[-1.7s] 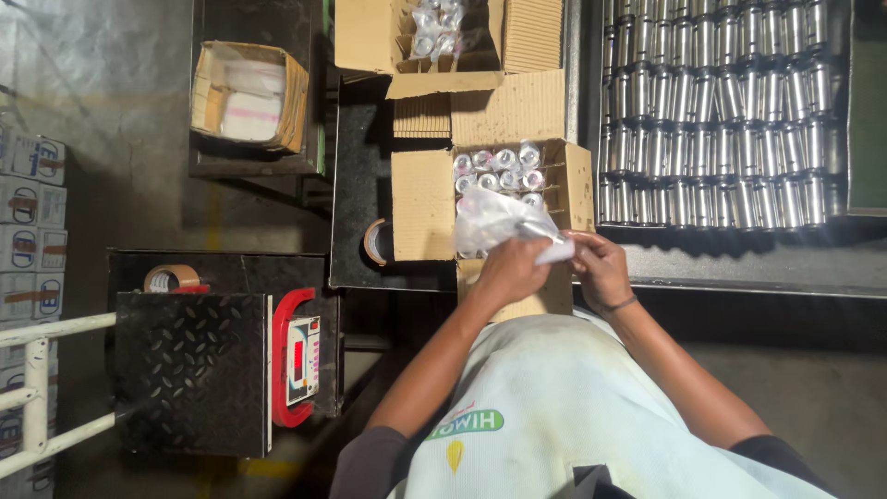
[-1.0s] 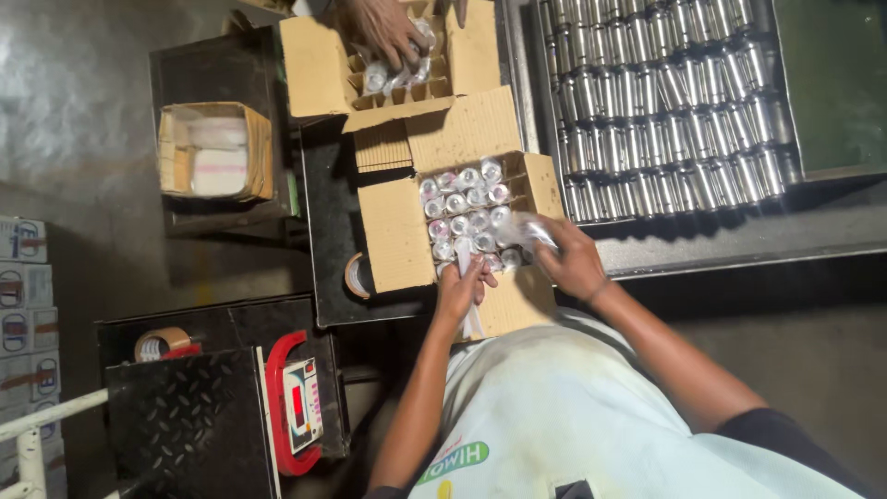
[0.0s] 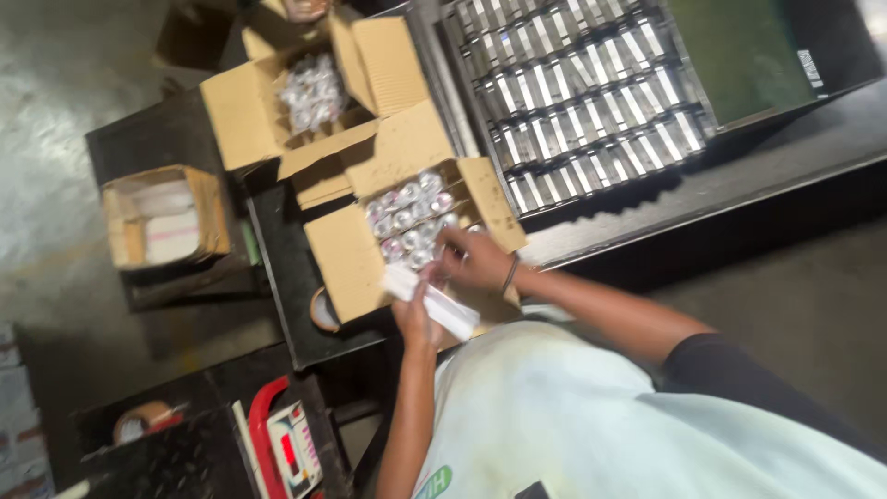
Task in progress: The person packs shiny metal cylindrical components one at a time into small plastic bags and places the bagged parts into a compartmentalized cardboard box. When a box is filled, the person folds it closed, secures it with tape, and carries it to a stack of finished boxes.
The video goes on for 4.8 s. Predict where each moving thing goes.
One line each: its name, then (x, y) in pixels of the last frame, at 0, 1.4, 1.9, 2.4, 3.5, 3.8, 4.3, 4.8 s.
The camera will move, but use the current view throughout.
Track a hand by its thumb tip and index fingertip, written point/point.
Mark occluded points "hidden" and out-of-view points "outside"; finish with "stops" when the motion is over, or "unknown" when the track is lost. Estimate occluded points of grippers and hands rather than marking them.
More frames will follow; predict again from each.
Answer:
shiny metal cylinder: hidden hidden (576, 184) (560, 178) (485, 215) (467, 227) (474, 218) (474, 218)
small clear plastic bag: hidden (462, 274) (464, 270) (477, 250) (485, 216) (467, 227) (474, 218) (474, 218)
small clear plastic bag: (432, 302) hidden hidden hidden (433, 312) (440, 309) (483, 294) (431, 251)
left hand: (425, 277)/(423, 266) (454, 268)/(447, 273) (449, 271)/(443, 278) (472, 256)/(466, 263) (431, 272)/(431, 276) (426, 271)/(428, 265) (452, 268)/(446, 288) (426, 275)/(419, 286)
right hand: (442, 253)/(440, 243) (488, 265)/(498, 250) (570, 199)/(592, 187) (549, 193)/(568, 183) (483, 233)/(468, 213) (453, 236)/(448, 216) (503, 244)/(504, 238) (517, 214)/(523, 188)

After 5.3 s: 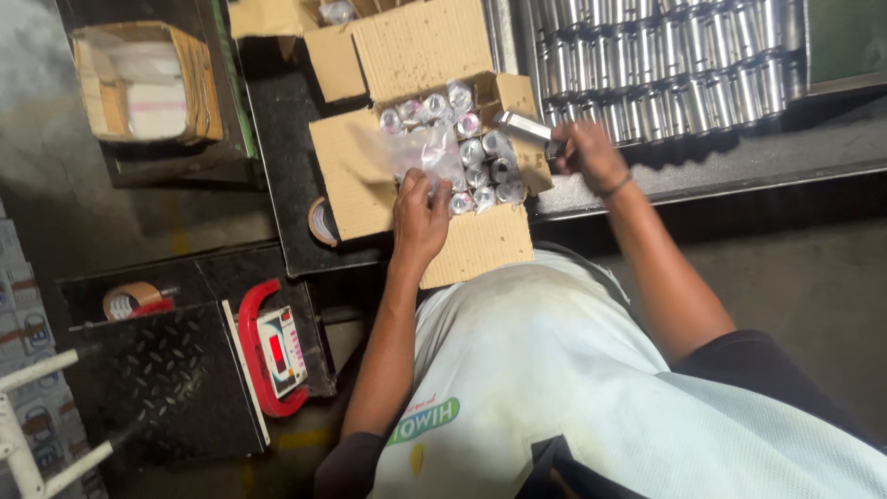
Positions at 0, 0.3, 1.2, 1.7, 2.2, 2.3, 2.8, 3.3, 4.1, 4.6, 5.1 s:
shiny metal cylinder: (527, 129) (484, 167) (469, 174) (482, 228) (505, 115) (505, 109) (550, 107) hidden hidden hidden (491, 106)
small clear plastic bag: (420, 152) (425, 173) (423, 188) (479, 226) (506, 119) (506, 111) (552, 109) hidden hidden hidden (491, 106)
stack of plastic bags with pink stripe: hidden hidden hidden hidden hidden hidden hidden (165, 115) (194, 110) (202, 125) (460, 290)
left hand: (452, 180)/(440, 183) (465, 205)/(457, 210) (469, 208)/(468, 213) (430, 193)/(435, 211) (429, 224)/(441, 235) (435, 229)/(446, 240) (395, 237)/(408, 243) (219, 111)/(220, 113) (243, 110)/(239, 109) (212, 120)/(215, 108) (428, 289)/(444, 258)
right hand: (560, 121)/(551, 142) (514, 158)/(511, 192) (500, 164)/(491, 181) (482, 209)/(470, 200) (519, 129)/(490, 95) (526, 131)/(492, 83) (556, 115)/(542, 90) (600, 119)/(600, 101) (592, 130)/(583, 99) (551, 112)/(545, 93) (480, 262)/(432, 248)

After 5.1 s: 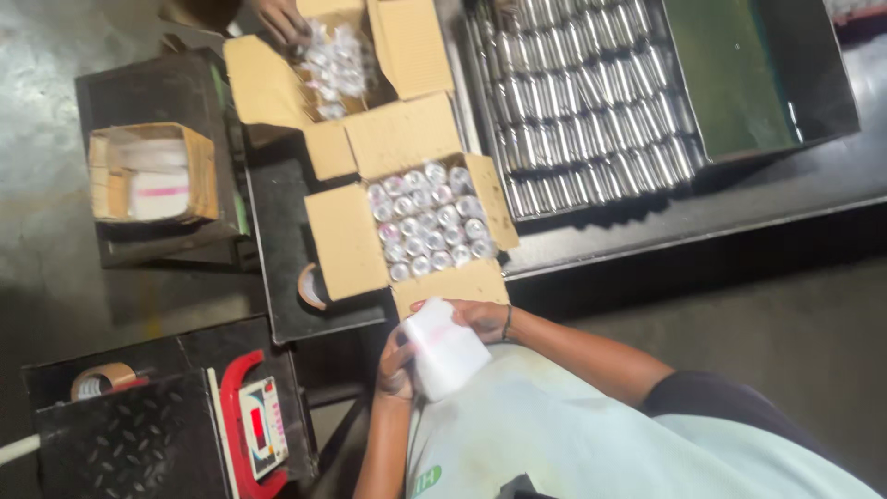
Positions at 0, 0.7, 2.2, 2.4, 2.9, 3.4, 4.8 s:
stack of plastic bags with pink stripe: (443, 347) (498, 335) (488, 249) (454, 233) (459, 284) (485, 229) (456, 274)
small clear plastic bag: hidden hidden hidden hidden (483, 238) (514, 252) (482, 268)
left hand: (412, 349)/(426, 319) (459, 356)/(464, 305) (391, 267)/(398, 268) (393, 269)/(416, 257) (447, 262)/(449, 247) (497, 238)/(489, 235) (475, 252)/(475, 260)
right hand: (461, 317)/(415, 309) (536, 324)/(497, 287) (530, 284)/(527, 264) (486, 273)/(490, 269) (501, 226)/(499, 229) (516, 258)/(521, 240) (490, 254)/(481, 247)

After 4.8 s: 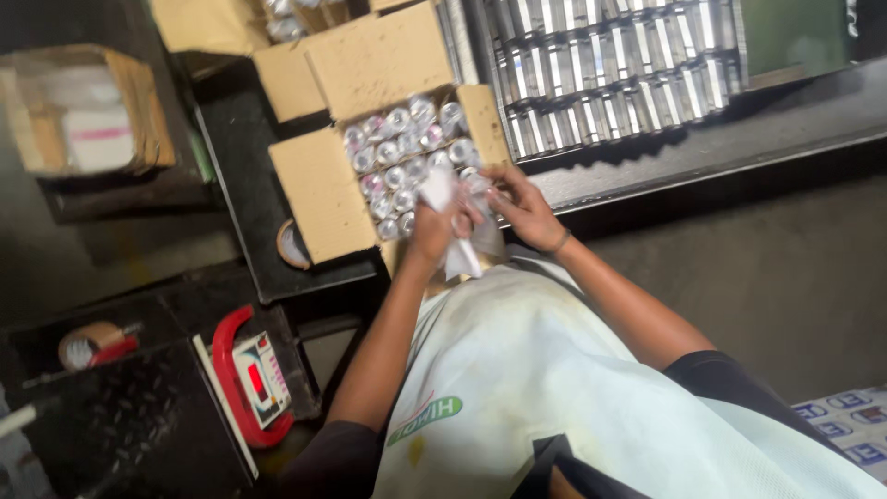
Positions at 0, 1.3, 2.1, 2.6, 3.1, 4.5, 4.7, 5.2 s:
compartmented cardboard box, white outside: (412, 169) (412, 169) (412, 169) (412, 169) (412, 169) (404, 199) (406, 216) (409, 218)
shiny metal cylinder: (478, 191) (455, 145) (455, 145) (455, 145) (455, 145) (455, 145) hidden hidden
stack of plastic bags with pink stripe: (450, 225) (377, 264) (375, 255) (370, 268) (385, 257) (371, 242) (319, 223) (372, 237)
small clear plastic bag: (480, 215) (455, 145) (455, 145) (455, 145) (455, 145) (455, 145) hidden hidden
left hand: (471, 196)/(471, 204) (393, 257)/(384, 255) (391, 253)/(381, 253) (390, 261)/(377, 259) (400, 255)/(386, 246) (389, 228)/(373, 230) (375, 215)/(293, 196) (403, 211)/(385, 175)
right hand: (488, 199)/(478, 189) (497, 171)/(506, 157) (618, 305)/(617, 291) (757, 93)/(762, 112) (544, 262)/(538, 248) (484, 215)/(501, 212) (463, 168)/(481, 90) (432, 255)/(435, 201)

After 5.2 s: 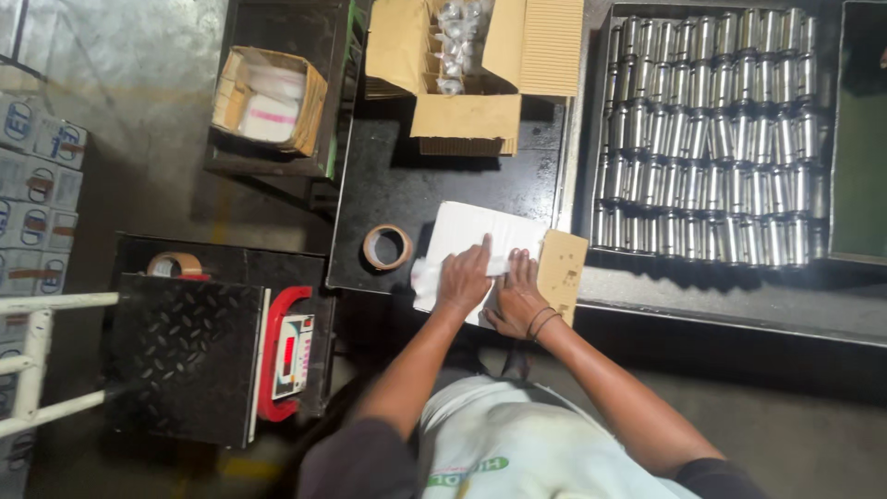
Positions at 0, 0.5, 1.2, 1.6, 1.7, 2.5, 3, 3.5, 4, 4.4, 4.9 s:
brown packing tape roll: (387, 248) (387, 248) (386, 242) (517, 219) (516, 245) (507, 271) (481, 203) (463, 252) (445, 299) (431, 336) (372, 241)
stack of plastic bags with pink stripe: (441, 274) (444, 264) (492, 277) (472, 279) (476, 288) (466, 305) (458, 305) (462, 321) (466, 334) (391, 367) (450, 341)
left hand: (476, 263)/(473, 227) (482, 252)/(481, 226) (509, 292)/(505, 260) (498, 284)/(489, 250) (502, 284)/(492, 254) (503, 302)/(492, 275) (508, 295)/(480, 285) (480, 314)/(472, 308) (478, 330)/(474, 322) (406, 334)/(412, 338) (445, 303)/(453, 304)
right hand: (486, 311)/(506, 265) (534, 278)/(549, 234) (371, 273)/(374, 259) (510, 238)/(508, 222) (514, 264)/(518, 243) (504, 241)/(506, 239) (469, 219)/(479, 204) (453, 216)/(467, 204) (474, 336)/(479, 327) (423, 332)/(428, 317) (488, 238)/(492, 219)

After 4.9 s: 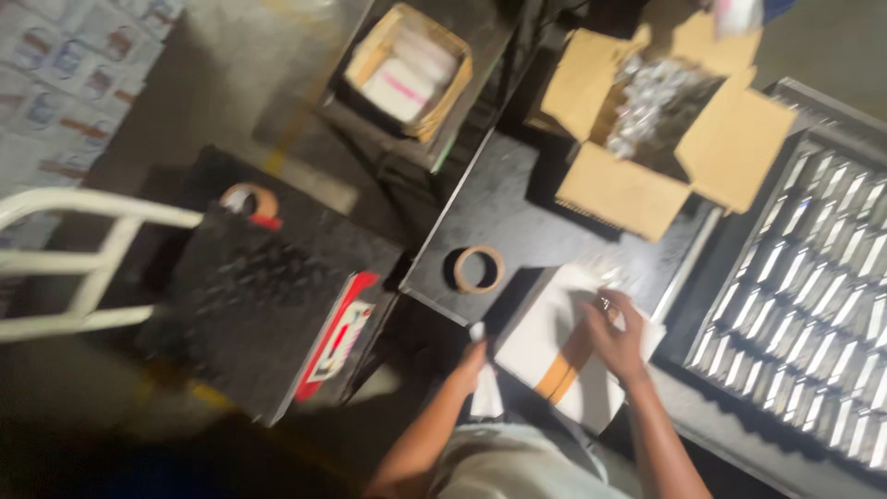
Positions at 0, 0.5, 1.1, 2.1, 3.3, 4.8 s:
compartmented cardboard box, white outside: (575, 347) (562, 353) (248, 318) (286, 365) outside hidden
stack of plastic bags with pink stripe: (484, 377) (478, 391) (277, 387) (308, 376) hidden hidden
left hand: (494, 339)/(499, 342) (485, 400)/(488, 391) (281, 373)/(297, 384) (316, 365)/(320, 362) outside outside
right hand: (582, 310)/(592, 293) (625, 279)/(597, 283) (297, 220)/(302, 232) (228, 266)/(232, 275) outside outside

